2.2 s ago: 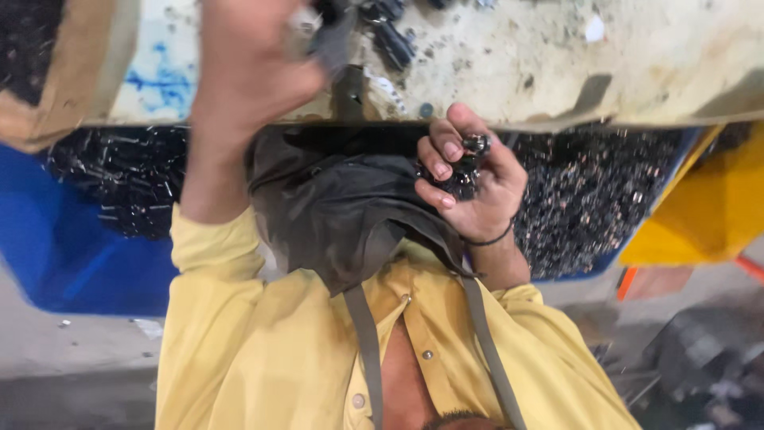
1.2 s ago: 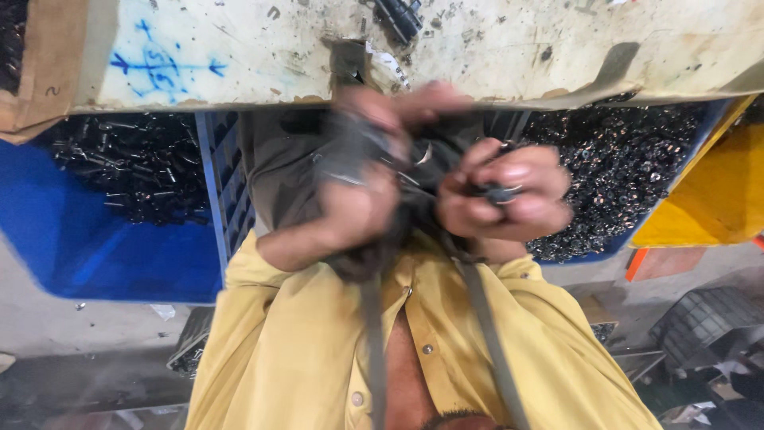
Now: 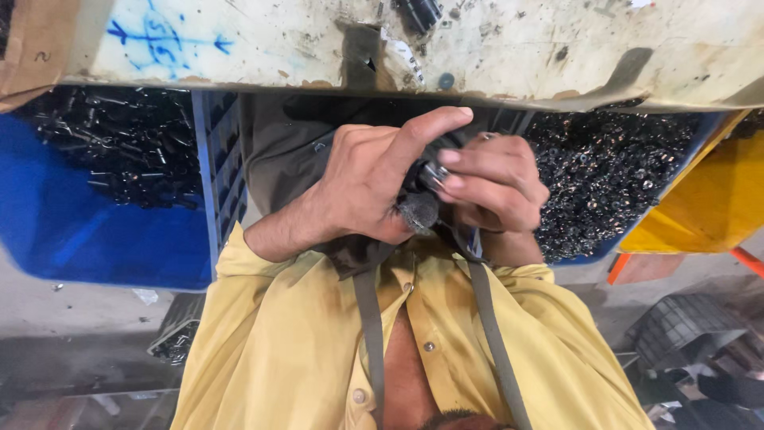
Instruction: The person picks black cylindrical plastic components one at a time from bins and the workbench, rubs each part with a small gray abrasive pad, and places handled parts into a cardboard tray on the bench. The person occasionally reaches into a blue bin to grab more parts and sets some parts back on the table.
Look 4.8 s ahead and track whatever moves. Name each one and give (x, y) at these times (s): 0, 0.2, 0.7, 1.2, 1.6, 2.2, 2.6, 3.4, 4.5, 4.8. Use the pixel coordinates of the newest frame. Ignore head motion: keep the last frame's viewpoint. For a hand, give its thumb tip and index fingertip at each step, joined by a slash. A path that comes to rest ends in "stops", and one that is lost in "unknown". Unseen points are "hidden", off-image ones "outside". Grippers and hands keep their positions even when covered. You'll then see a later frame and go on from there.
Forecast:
handful of small black switch caps: (437, 177) (461, 162) (537, 117) (490, 143) (512, 161) (490, 85) (459, 132) (440, 164) (472, 101) (493, 112)
black cylindrical lock barrel: (418, 12) (418, 12) (418, 12) outside (432, 168) (171, 77) (388, 156) (401, 160) hidden hidden
left hand: (435, 192)/(451, 113) (416, 203)/(453, 106) (225, 209)/(177, 123) (395, 28)/outside (432, 161)/(448, 116) (230, 73)/(167, 22) (416, 152)/(418, 116) (424, 169)/(449, 93) (204, 118)/(139, 3) outside
right hand: (428, 183)/(447, 176) (425, 186)/(438, 173) (579, 103)/(571, 61) (511, 138)/(510, 103) (468, 162)/(483, 141) (526, 39)/(496, 61) (457, 118)/(460, 105) (423, 176)/(420, 165) (511, 63)/(465, 46) (519, 104)/(496, 63)

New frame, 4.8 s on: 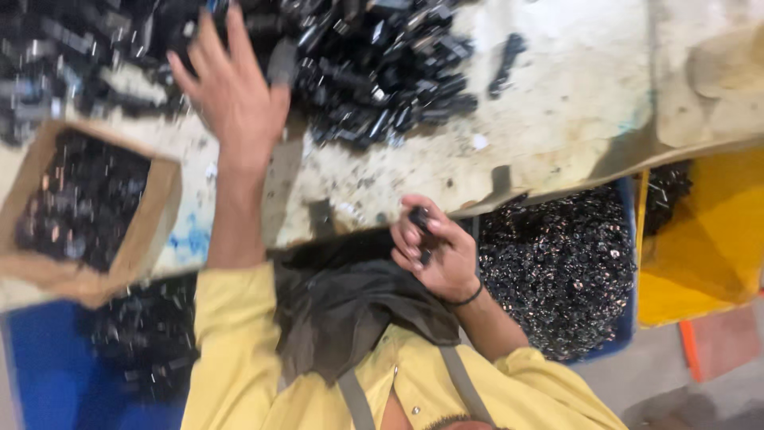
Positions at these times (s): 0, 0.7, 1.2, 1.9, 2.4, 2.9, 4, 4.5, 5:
handful of small black switch caps: (423, 232) (419, 242) (420, 283) (437, 215) (415, 251) (410, 246) hidden (395, 250) (414, 251)
black cylindrical lock barrel: hidden (254, 168) (364, 283) hidden hidden hidden hidden hidden hidden
left hand: (280, 69)/(228, 1) (270, 170)/(252, 154) (391, 290)/(376, 249) (224, 337)/(184, 287) unknown
right hand: (437, 222)/(411, 203) (430, 223)/(426, 222) (405, 278)/(411, 268) (463, 201)/(440, 176) (427, 230)/(414, 228) (424, 223)/(414, 228) (379, 304)/(374, 297) (410, 222)/(384, 236) (433, 243)/(420, 237)

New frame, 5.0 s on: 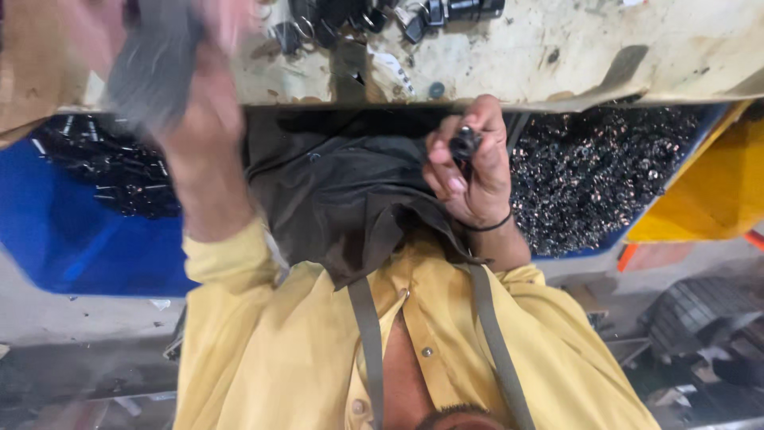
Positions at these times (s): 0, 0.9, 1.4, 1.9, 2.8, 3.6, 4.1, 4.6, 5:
handful of small black switch caps: (463, 148) (478, 124) (486, 110) (478, 150) (423, 206) (446, 163) (460, 135) (477, 94) (429, 144)
black cylindrical lock barrel: (161, 18) (399, 213) hidden hidden hidden hidden hidden hidden hidden
black cylindrical lock barrel: hidden hidden hidden hidden (404, 204) (373, 176) hidden hidden hidden
black cylindrical lock barrel: hidden hidden hidden hidden hidden hidden hidden (273, 35) (409, 147)
left hand: outside (397, 245)/(437, 132) (188, 188)/(136, 118) outside (419, 209)/(438, 115) (345, 210)/(394, 105) outside (304, 45)/(315, 4) (429, 158)/(447, 84)
right hand: (496, 145)/(476, 129) (416, 206)/(411, 196) (530, 85)/(490, 79) (508, 142)/(485, 107) (413, 204)/(423, 204) (394, 189)/(378, 174) (488, 122)/(456, 120) (491, 110)/(485, 58) (413, 157)/(440, 142)

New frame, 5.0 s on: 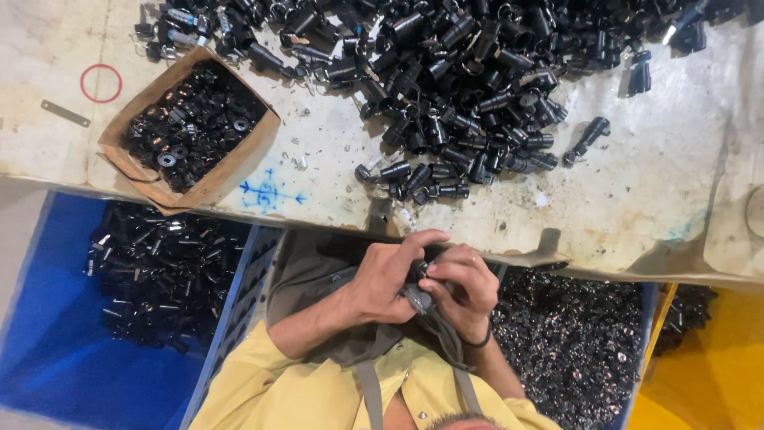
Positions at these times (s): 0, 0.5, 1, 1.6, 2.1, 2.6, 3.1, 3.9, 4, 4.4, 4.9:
second handful of small black switch caps: hidden hidden hidden hidden (575, 304) (588, 290) (456, 259) (446, 292) (446, 286) (448, 265) (450, 243)
black cylindrical lock barrel: hidden hidden hidden hidden hidden (386, 115) (412, 255) (413, 287) (410, 288) (375, 273) hidden
left hand: (429, 282)/(442, 233) (411, 297)/(450, 233) (381, 296)/(408, 231) (398, 178)/(414, 127) (378, 174)/(409, 137) (402, 120)/(387, 79) (435, 269)/(430, 241) (425, 313)/(433, 239) (414, 303)/(435, 232) (346, 299)/(371, 231) (363, 167)/(372, 124)
right hand: (418, 279)/(437, 268) (425, 288)/(426, 278) (393, 288)/(384, 273) (554, 258)/(600, 273) (593, 284)/(583, 276) (619, 289)/(624, 272) (478, 245)/(463, 238) (418, 293)/(423, 278) (416, 293)/(419, 281) (403, 268)/(400, 262) (468, 235)/(439, 227)

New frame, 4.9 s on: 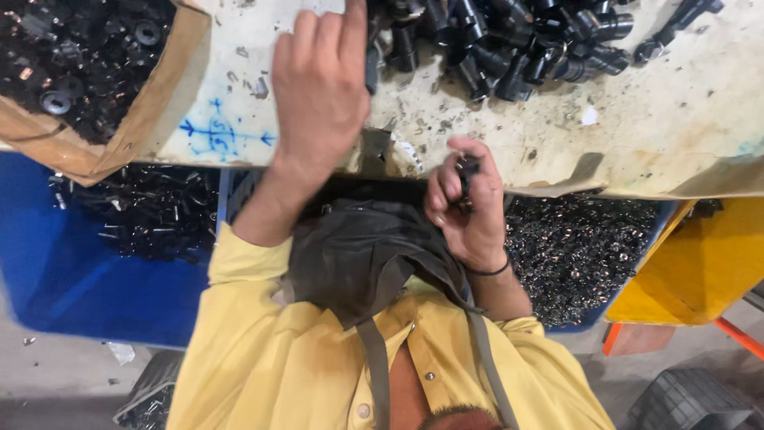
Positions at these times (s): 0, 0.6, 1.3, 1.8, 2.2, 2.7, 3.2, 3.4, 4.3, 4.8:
second handful of small black switch caps: (464, 179) (459, 220) (525, 174) (473, 206) (466, 179) (473, 153) (440, 222) (448, 218) (477, 205) (460, 216)
black cylindrical lock barrel: (402, 48) (402, 48) (402, 48) (362, 53) (335, 56) (315, 171) (400, 217) (414, 234) hidden hidden
left hand: (346, 71)/outside (430, 225)/(430, 172) (255, 240)/(233, 165) unknown
right hand: (489, 170)/(451, 157) (465, 220)/(469, 214) (553, 163)/(516, 150) (494, 183)/(461, 176) (479, 159)/(447, 158) (488, 125)/(484, 118) (453, 228)/(452, 213) (422, 242)/(426, 227) (503, 185)/(457, 185) (483, 214)/(476, 211)

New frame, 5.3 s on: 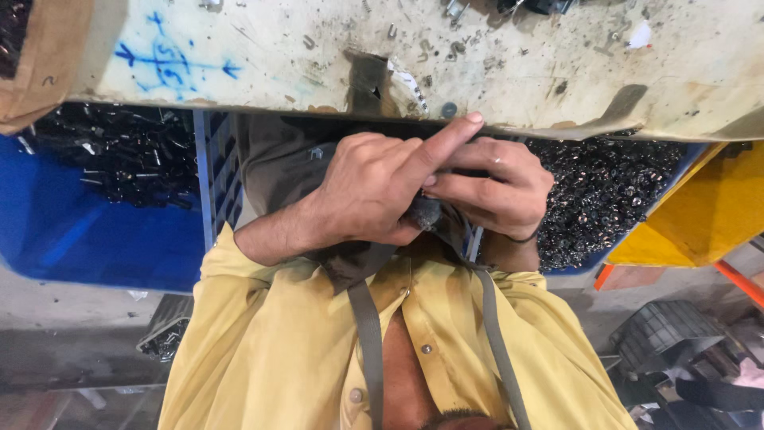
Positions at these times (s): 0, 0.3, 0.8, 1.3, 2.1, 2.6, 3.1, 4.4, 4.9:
second handful of small black switch caps: (485, 136) (497, 121) (513, 99) (477, 138) (472, 132) (468, 128) (493, 145) (483, 143) (481, 111)
left hand: (415, 210)/(466, 112) (399, 196)/(463, 129) (199, 208)/(139, 129) unknown
right hand: (430, 191)/(432, 177) (432, 191)/(427, 180) (536, 84)/(510, 75) (497, 140)/(483, 114) (420, 190)/(415, 173) (516, 109)/(478, 94) (517, 140)/(502, 112) (512, 121)/(471, 133) (512, 119)/(492, 97)

